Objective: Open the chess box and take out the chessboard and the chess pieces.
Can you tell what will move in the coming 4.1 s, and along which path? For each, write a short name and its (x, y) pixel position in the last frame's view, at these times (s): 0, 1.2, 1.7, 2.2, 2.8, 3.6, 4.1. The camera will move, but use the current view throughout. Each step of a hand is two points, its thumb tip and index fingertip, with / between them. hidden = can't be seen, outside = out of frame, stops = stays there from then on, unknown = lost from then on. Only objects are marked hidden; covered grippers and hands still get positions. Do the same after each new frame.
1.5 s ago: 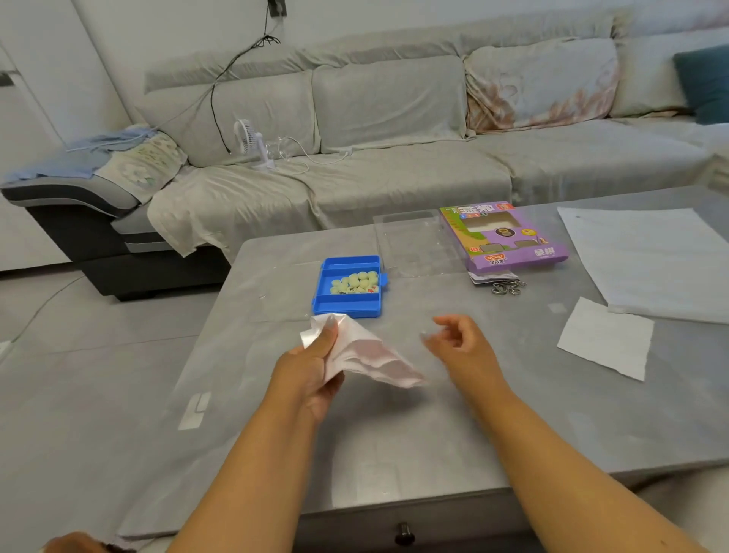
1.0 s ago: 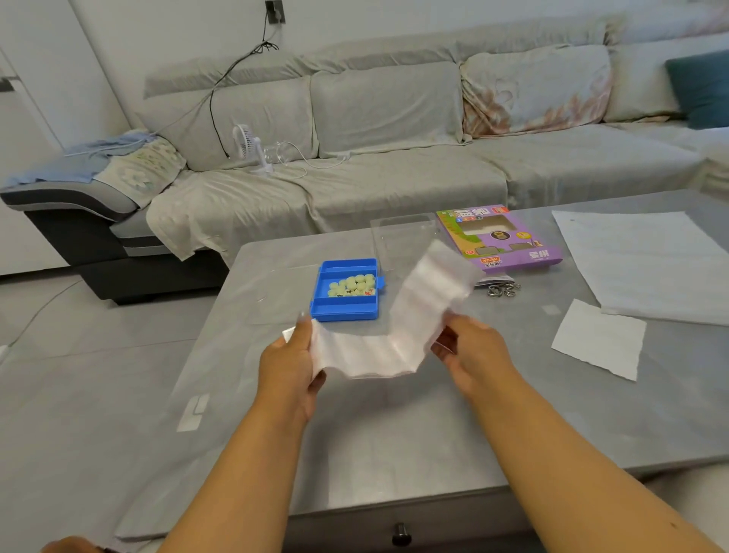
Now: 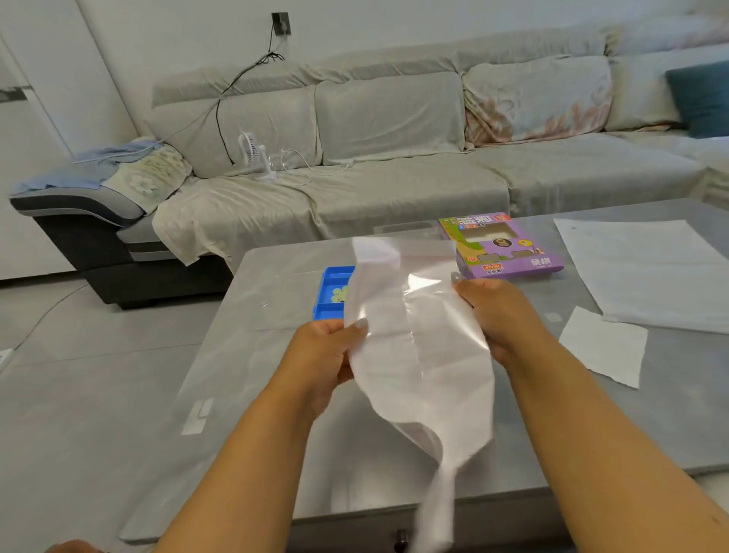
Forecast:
red-lined plastic chessboard sheet: (421, 359) (414, 389) (421, 378) (415, 374) (408, 395) (408, 395) (409, 384)
left hand: (365, 323)/(375, 331) (338, 291)/(371, 308) (298, 298)/(334, 319) (296, 311)/(312, 330) (319, 347)/(317, 350) (324, 368)/(319, 354) (378, 386)/(375, 356)
right hand: (451, 275)/(448, 304) (407, 317)/(401, 328) unknown

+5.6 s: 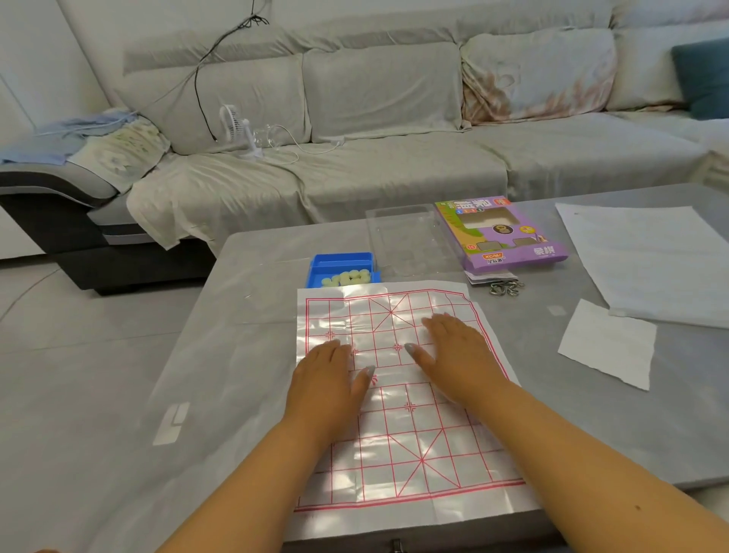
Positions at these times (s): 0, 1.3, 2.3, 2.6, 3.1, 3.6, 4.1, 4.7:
red-lined plastic chessboard sheet: (404, 388) (388, 383) (388, 383) (388, 383) (388, 381) (380, 351) stops
blue chess box with clear lid: (343, 273) (322, 278) (323, 270) (326, 285) (304, 286) (259, 318) (217, 330) (215, 330)
handful of round cream chess pieces: hidden hidden hidden hidden hidden hidden (222, 325) (200, 328)
left hand: (370, 363)/(352, 340) (321, 313)/(332, 328) (306, 301)/(317, 306) (291, 305)/(301, 304) (265, 302)/(273, 298) (209, 335)/(222, 329) (182, 351)/(197, 345) (179, 352)/(188, 347)
right hand: (406, 343)/(421, 314) (356, 269)/(364, 273) (366, 262)/(363, 262) (375, 276)/(370, 284) (353, 336)/(375, 300) (299, 294)/(299, 292) (209, 328)/(231, 312) (191, 325)/(217, 330)

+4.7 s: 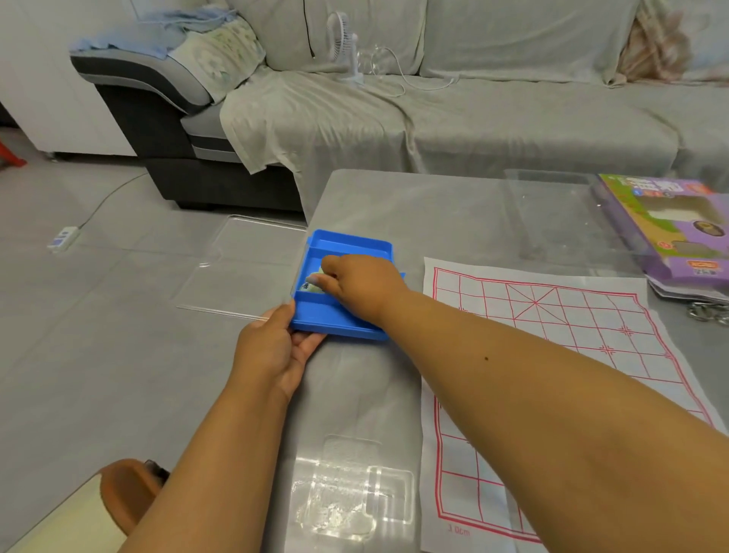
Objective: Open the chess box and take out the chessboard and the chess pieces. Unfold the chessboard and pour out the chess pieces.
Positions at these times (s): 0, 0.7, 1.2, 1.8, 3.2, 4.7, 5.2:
blue chess box with clear lid: (336, 285) (304, 269) (306, 269) (312, 267) (328, 272) (286, 263) (286, 264)
handful of round cream chess pieces: (325, 280) hidden hidden (367, 345) stops
handful of round cream chess pieces: hidden hidden hidden hidden (318, 264) (358, 303) (367, 315)
left hand: (293, 302)/(304, 298) (264, 292)/(273, 287) (264, 293)/(273, 288) (269, 292)/(276, 288) (287, 288)/(295, 283) (252, 292)/(264, 286) (251, 292)/(263, 286)
right hand: (310, 273)/(336, 285) (323, 340)/(344, 342) (329, 334)/(348, 328) (366, 254)/(370, 259) (327, 258)/(339, 264) (349, 293)/(363, 301) (364, 270)/(354, 294)

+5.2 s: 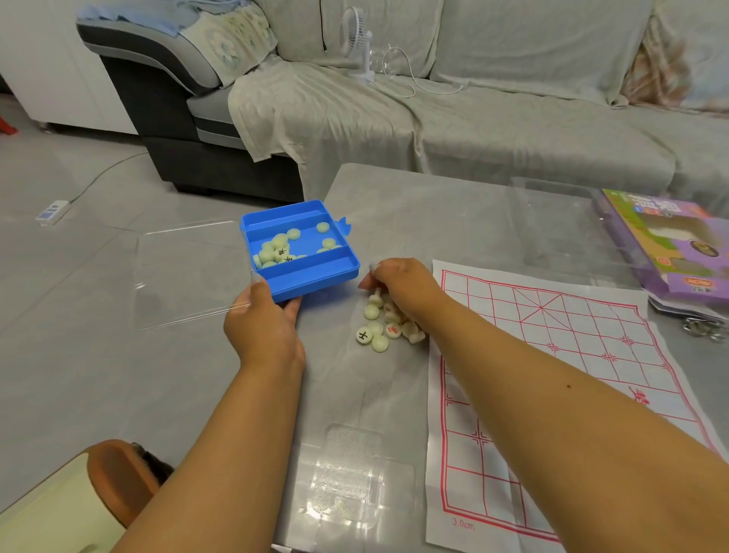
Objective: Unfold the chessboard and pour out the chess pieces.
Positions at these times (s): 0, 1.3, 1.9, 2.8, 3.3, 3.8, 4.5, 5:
blue chess box with clear lid: (298, 251) (326, 247) (356, 249) (353, 253) (362, 253) (362, 252) (317, 253) (320, 252)
handful of round cream chess pieces: hidden hidden hidden hidden hidden (341, 247) (396, 296) (385, 305)
left hand: (261, 276)/(274, 270) (278, 272)/(290, 266) (303, 271)/(323, 265) (309, 277)/(327, 269) (315, 274)/(335, 268) (316, 274)/(333, 270) (280, 280)/(288, 271) (279, 276)/(288, 271)
right hand: (375, 262)/(362, 286) (362, 231)/(371, 212) (298, 242)/(322, 222) (306, 243)/(331, 252) (303, 239)/(330, 250) (308, 232)/(337, 256) (389, 265)/(396, 301) (382, 263)/(387, 291)

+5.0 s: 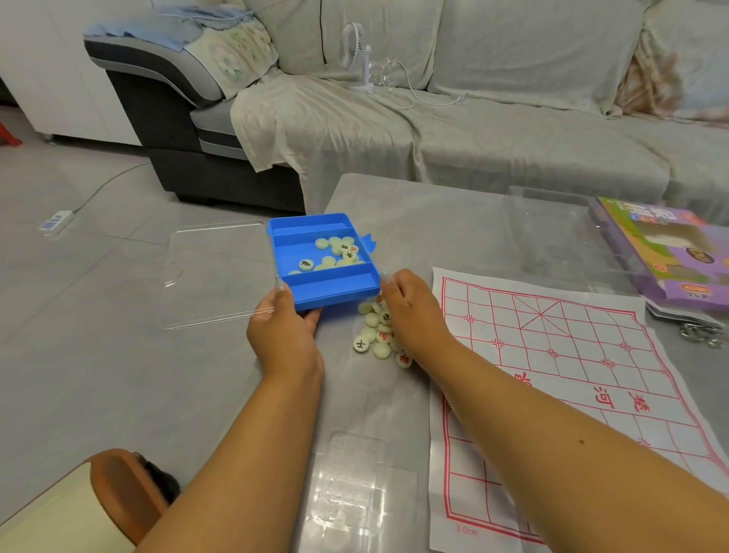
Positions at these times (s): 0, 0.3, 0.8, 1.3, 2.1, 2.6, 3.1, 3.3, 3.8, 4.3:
blue chess box with clear lid: (322, 261) (334, 256) (338, 264) (332, 263) (349, 263) (350, 260) (346, 259) (355, 265) (361, 266) (353, 261)
round chess piece with red character: hidden (347, 325) (347, 325) (347, 325) (373, 379) (380, 371) stops
left hand: (283, 285)/(292, 279) (293, 281)/(305, 276) (304, 287)/(319, 279) (305, 288)/(321, 279) (302, 288)/(316, 283) (304, 287)/(316, 281) (312, 284)/(329, 279) (317, 288)/(335, 282) (322, 289)/(338, 282) (316, 284)/(333, 279)
right hand: (384, 272)/(389, 299) (366, 224)/(375, 235) (336, 246)/(362, 245) (325, 245)/(344, 240) (360, 386)/(359, 372) (359, 248)/(371, 225) (326, 248)/(360, 226) (316, 255)/(337, 256) (319, 249)/(334, 266) (310, 246)/(341, 260)

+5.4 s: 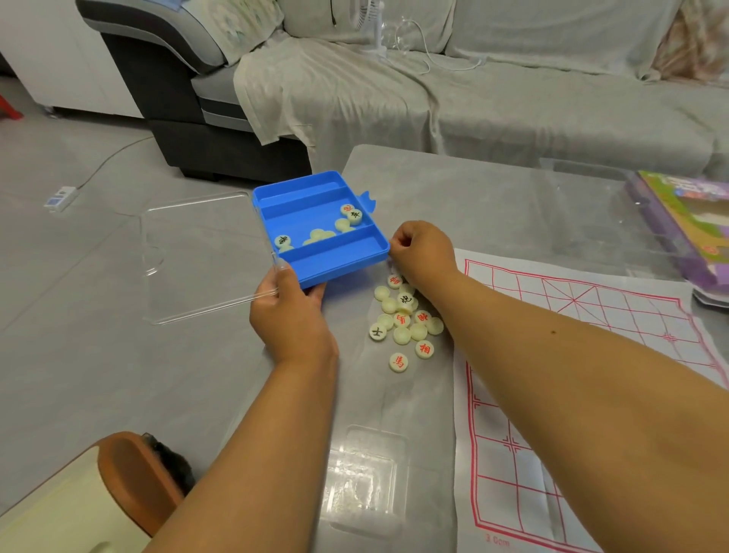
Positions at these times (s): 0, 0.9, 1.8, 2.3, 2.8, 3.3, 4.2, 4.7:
blue chess box with clear lid: (320, 229) (321, 230) (332, 231) (332, 229) (333, 231) (343, 237) (345, 238) (334, 233)
handful of round cream chess pieces: (344, 221) (344, 221) (344, 221) (337, 235) (327, 230) (323, 233) (317, 237) (352, 182)
left hand: (283, 263)/(297, 257) (285, 264)/(293, 259) (296, 259)/(308, 255) (297, 259)/(308, 254) (299, 261)/(314, 255) (309, 264)/(326, 262) (306, 261)/(323, 258) (297, 260)/(314, 254)
right hand: (390, 237)/(394, 253) (385, 255)/(387, 254) (344, 213)/(369, 213) (349, 210)/(370, 213) (338, 216)/(348, 222) (311, 225)/(321, 221) (307, 223)/(328, 239) (338, 163)/(358, 190)

